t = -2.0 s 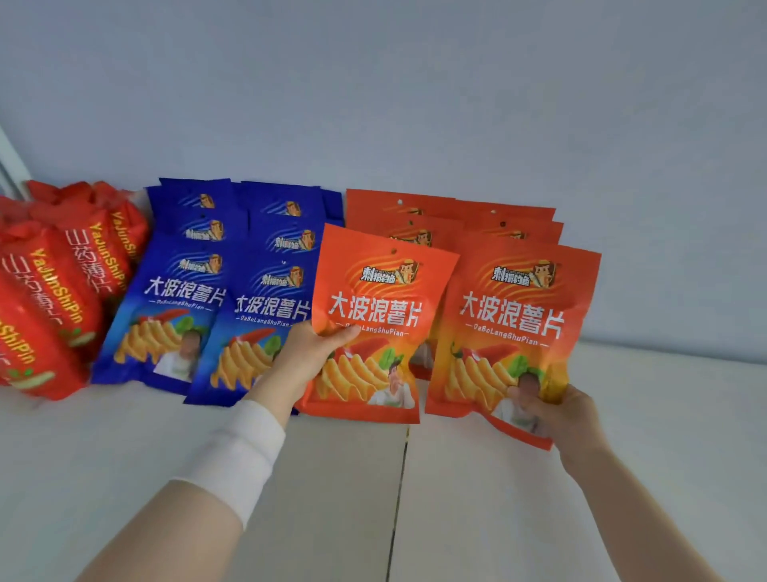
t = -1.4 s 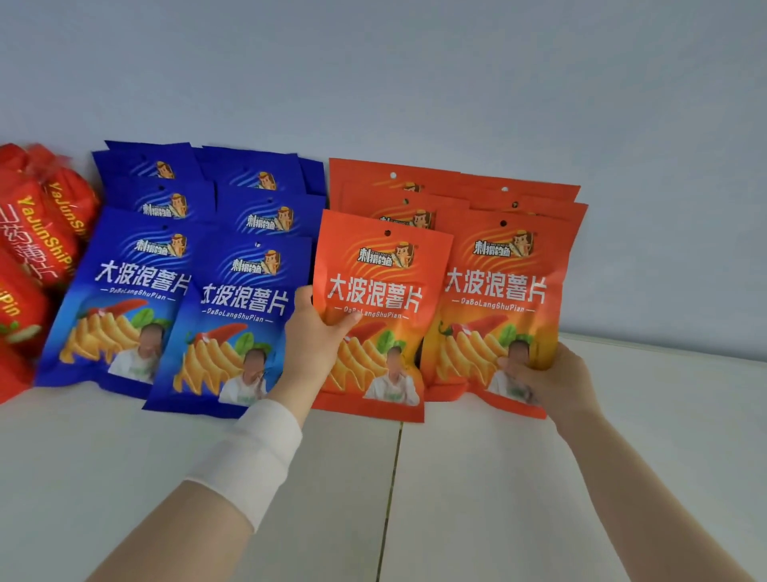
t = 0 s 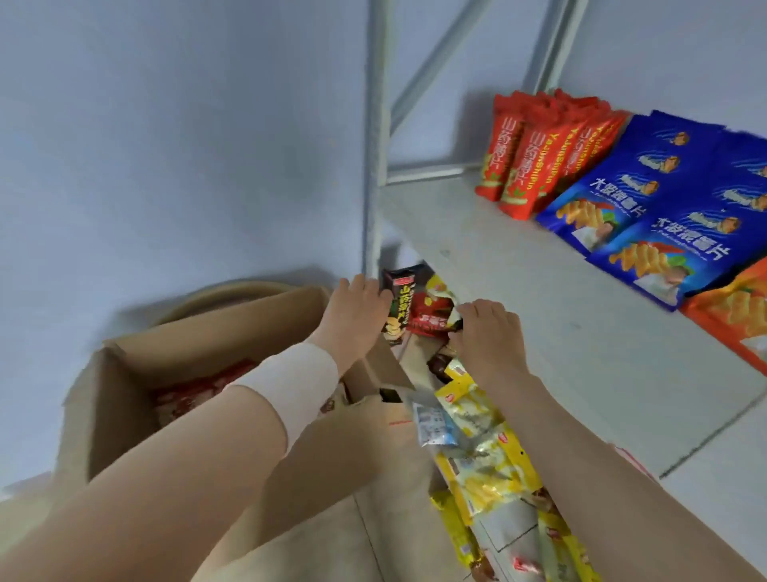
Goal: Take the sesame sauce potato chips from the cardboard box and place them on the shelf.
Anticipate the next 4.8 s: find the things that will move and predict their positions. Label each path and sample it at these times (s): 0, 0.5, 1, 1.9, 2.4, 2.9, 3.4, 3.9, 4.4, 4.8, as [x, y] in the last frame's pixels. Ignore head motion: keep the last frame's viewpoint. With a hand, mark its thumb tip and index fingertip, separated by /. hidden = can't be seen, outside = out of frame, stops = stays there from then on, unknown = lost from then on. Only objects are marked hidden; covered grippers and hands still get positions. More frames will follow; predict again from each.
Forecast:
sesame sauce potato chip bag: hidden [172, 405] [172, 405] [189, 415] [180, 345] [348, 255] outside outside outside outside
sesame sauce potato chip bag: hidden [233, 400] [233, 400] [233, 395] [261, 346] [443, 339] outside outside outside outside
left hand: [371, 309]/[377, 293] [160, 418]/[167, 406] [172, 445]/[156, 440] [193, 413]/[186, 419] [180, 358]/[172, 357] [325, 291]/[316, 279] outside outside outside outside
right hand: [451, 325]/[457, 303] [258, 397]/[268, 380] [240, 423]/[253, 412] [236, 416]/[250, 419] [262, 389]/[270, 385] [419, 409]/[429, 399] outside outside outside outside

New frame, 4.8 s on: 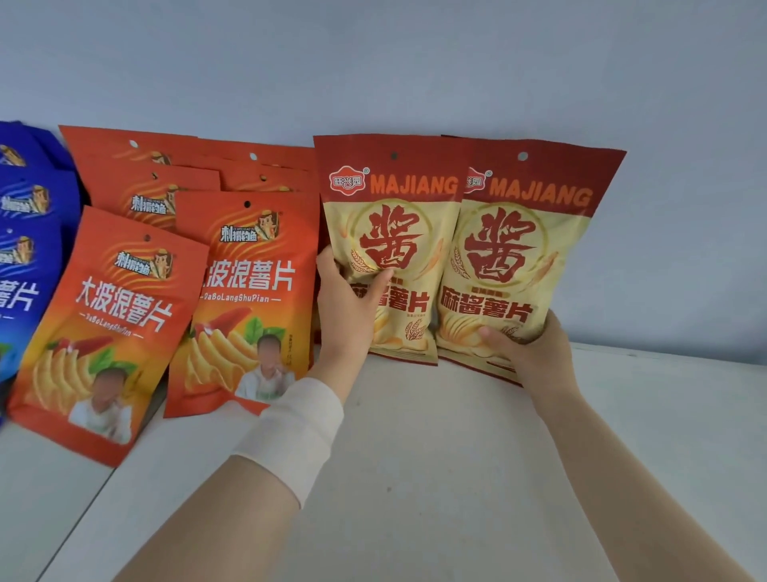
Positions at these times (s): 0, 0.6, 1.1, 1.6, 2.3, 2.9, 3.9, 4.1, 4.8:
sesame sauce potato chip bag: [387, 246] [395, 246] [387, 146] stops
sesame sauce potato chip bag: [509, 258] [514, 249] [536, 150] stops
left hand: [390, 270]/[345, 242] [402, 272]/[347, 229] [276, 435]/[293, 391] unknown
right hand: [477, 326]/[506, 306] [482, 330]/[566, 298] [376, 449]/[397, 393] outside unknown

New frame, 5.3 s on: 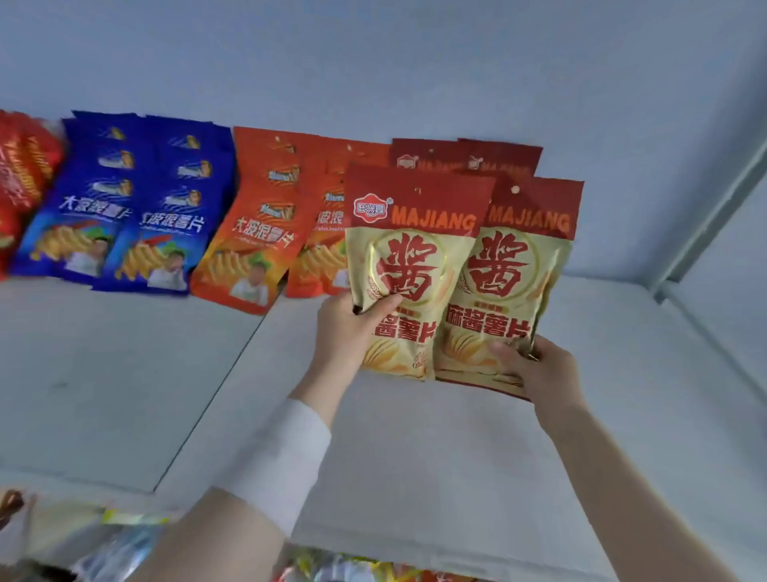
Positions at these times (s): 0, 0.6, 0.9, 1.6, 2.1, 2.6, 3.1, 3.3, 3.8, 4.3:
sesame sauce potato chip bag: [407, 271] [434, 211] [435, 206] [433, 210] stops
sesame sauce potato chip bag: [506, 282] [511, 186] [512, 185] [497, 188] [552, 210] stops
left hand: [397, 297]/[392, 290] [429, 227]/[421, 226] [428, 222]/[405, 218] [424, 229]/[408, 208] [373, 290]/[377, 267] outside outside outside outside outside
right hand: [487, 344]/[493, 343] [487, 265]/[491, 261] [484, 263]/[491, 258] [475, 260]/[514, 242] [434, 300]/[438, 273] [39, 499]/[51, 445] outside outside outside outside

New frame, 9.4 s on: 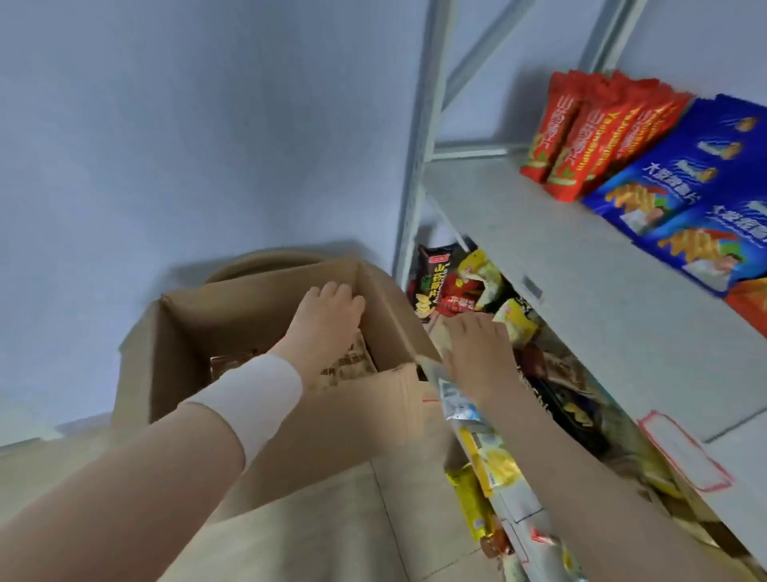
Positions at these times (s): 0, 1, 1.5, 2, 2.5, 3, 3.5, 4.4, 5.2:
sesame sauce potato chip bag: hidden [312, 354] [312, 355] [303, 342] [267, 294] [348, 219] outside outside outside
sesame sauce potato chip bag: hidden [343, 345] [342, 350] [342, 346] [335, 312] [460, 285] outside outside outside
left hand: [355, 315]/[357, 298] [305, 365]/[294, 359] [317, 354]/[306, 357] [304, 347]/[301, 347] [268, 301]/[263, 303] [349, 230]/[343, 224] outside outside outside
right hand: [446, 350]/[450, 329] [343, 368]/[357, 355] [338, 370]/[367, 357] [336, 372]/[347, 373] [328, 349]/[332, 350] [438, 337]/[444, 336] outside outside outside

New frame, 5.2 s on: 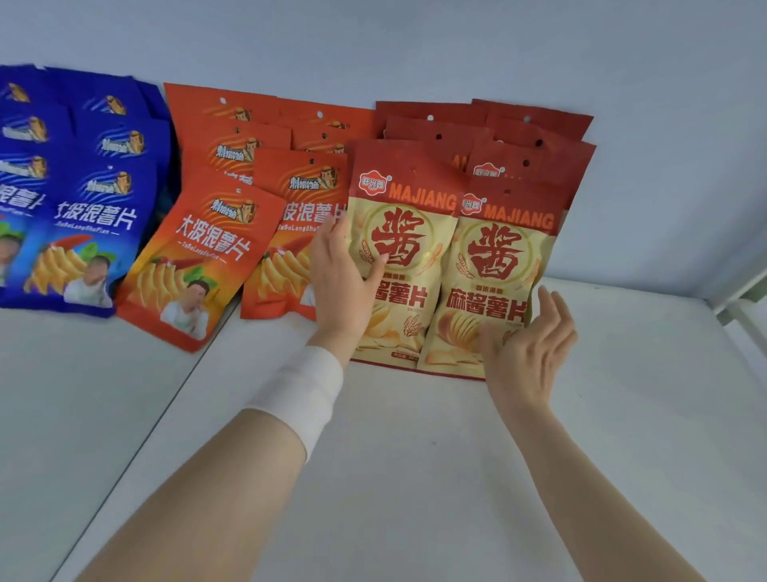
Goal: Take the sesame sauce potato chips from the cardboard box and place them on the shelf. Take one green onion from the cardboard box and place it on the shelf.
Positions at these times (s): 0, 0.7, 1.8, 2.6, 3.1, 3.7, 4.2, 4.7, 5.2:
sesame sauce potato chip bag: [494, 276] [440, 346] stops
red green-onion snack packet: outside outside outside outside outside hidden hidden outside [596, 337]
left hand: [381, 252]/[342, 215] outside outside outside outside unknown
right hand: [482, 325]/[538, 290] outside outside outside outside outside outside outside [751, 466]/[757, 463]

